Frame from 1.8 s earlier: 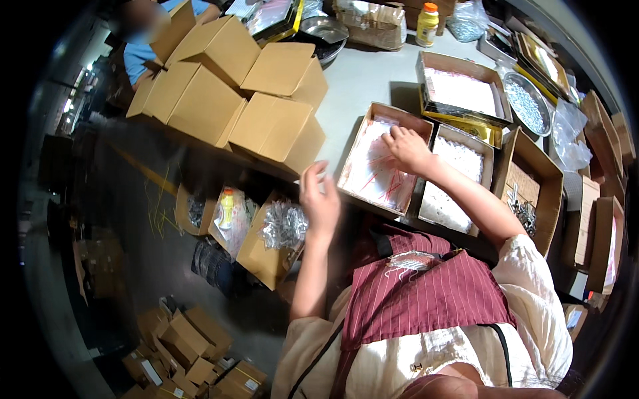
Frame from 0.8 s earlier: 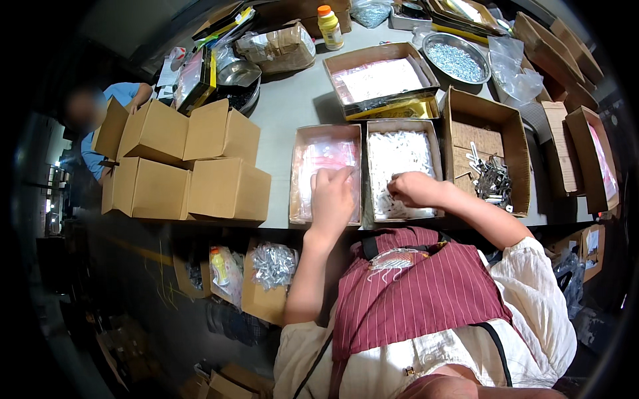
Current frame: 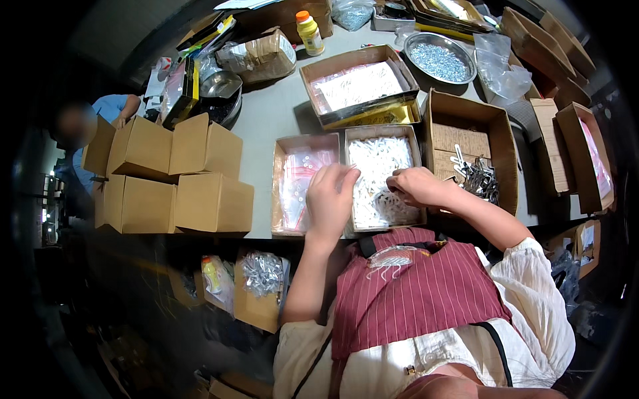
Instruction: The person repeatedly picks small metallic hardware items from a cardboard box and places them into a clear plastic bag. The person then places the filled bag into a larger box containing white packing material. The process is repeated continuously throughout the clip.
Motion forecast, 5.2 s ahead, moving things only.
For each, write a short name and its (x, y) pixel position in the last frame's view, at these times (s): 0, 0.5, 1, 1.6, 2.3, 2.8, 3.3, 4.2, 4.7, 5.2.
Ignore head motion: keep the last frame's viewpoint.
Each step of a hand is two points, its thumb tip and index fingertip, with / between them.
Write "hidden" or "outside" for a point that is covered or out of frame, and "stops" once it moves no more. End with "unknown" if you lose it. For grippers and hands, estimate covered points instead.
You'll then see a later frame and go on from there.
small clear zip bag: (352, 182) (359, 185) (364, 186) (382, 186) (389, 192) (387, 196) (384, 198) (393, 193) (391, 170) (382, 150)
flat metal hardware piece: hidden hidden hidden hidden hidden (457, 151) (461, 144) (429, 168) (391, 164) (389, 172)
small white plastic plugs: hidden (391, 187) (396, 187) (397, 175) hidden hidden hidden hidden hidden hidden
left hand: (354, 176)/(352, 177) (372, 181)/(357, 179) (375, 185)/(364, 179) (394, 189)/(388, 176) (402, 195)/(393, 183) (400, 196)/(393, 188) (395, 195)/(389, 189) (406, 194)/(398, 184) (403, 182)/(410, 162) (374, 148)/(381, 146)
right hand: (402, 195)/(395, 190) (400, 189)/(395, 188) (406, 192)/(399, 184) (419, 176)/(404, 167) (452, 157)/(444, 149) (452, 172)/(452, 169) (467, 162)/(464, 157) (433, 172)/(432, 168) (412, 179)/(401, 167) (404, 151)/(395, 139)

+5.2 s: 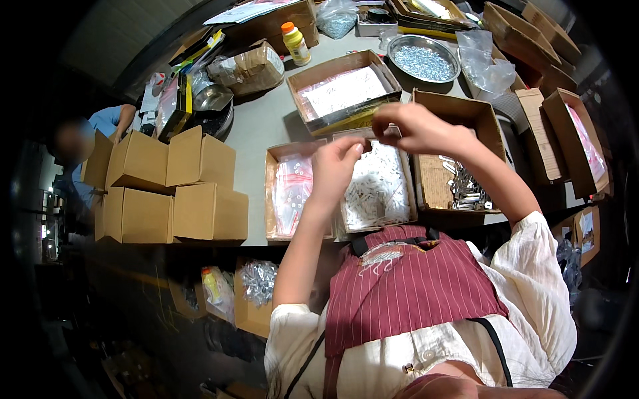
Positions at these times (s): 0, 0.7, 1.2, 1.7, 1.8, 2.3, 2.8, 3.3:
small clear zip bag: (367, 152) (376, 181) (370, 169) (357, 164) (343, 157) (304, 178) (241, 273) hidden
small clear zip bag: hidden hidden (383, 210) (383, 210) (373, 208) (329, 201) (323, 222) (316, 225)
flat metal hardware piece: (376, 172) (376, 182) (367, 177) (354, 174) (345, 167) (306, 183) (244, 275) hidden
left hand: (360, 150)/(367, 148) (364, 179)/(365, 170) (353, 151)/(353, 152) (337, 147)/(339, 148) (323, 147)/(326, 148) (286, 173)/(294, 173) (228, 259)/(236, 253) (249, 289)/(243, 285)
right hand: (389, 151)/(379, 140) (385, 169)/(377, 163) (366, 153)/(369, 147) (380, 143)/(380, 146) (378, 149)/(381, 151) (350, 198)/(350, 192) (343, 213)/(343, 204) (334, 213)/(335, 212)

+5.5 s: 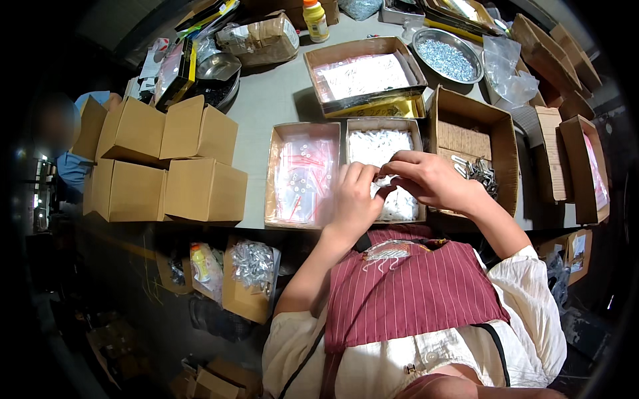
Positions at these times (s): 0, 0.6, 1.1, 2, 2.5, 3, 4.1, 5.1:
small clear zip bag: (380, 186) (380, 182) (381, 191) (378, 194) (400, 190) (407, 192) (300, 234) hidden
flat metal hardware piece: hidden hidden hidden hidden (454, 160) (410, 186) hidden hidden
left hand: (377, 188)/(377, 175) (382, 191)/(386, 159) (392, 194)/(386, 183) (389, 194)/(384, 185) (411, 190)/(404, 180) (414, 199)/(416, 180) (290, 233)/(289, 232) (320, 174)/(314, 162)
right hand: (400, 185)/(390, 172) (421, 209)/(391, 193) (474, 194)/(478, 172) (454, 172)/(453, 166) (457, 163)/(455, 162) (439, 209)/(418, 190) (325, 234)/(320, 223) (344, 163)/(330, 161)

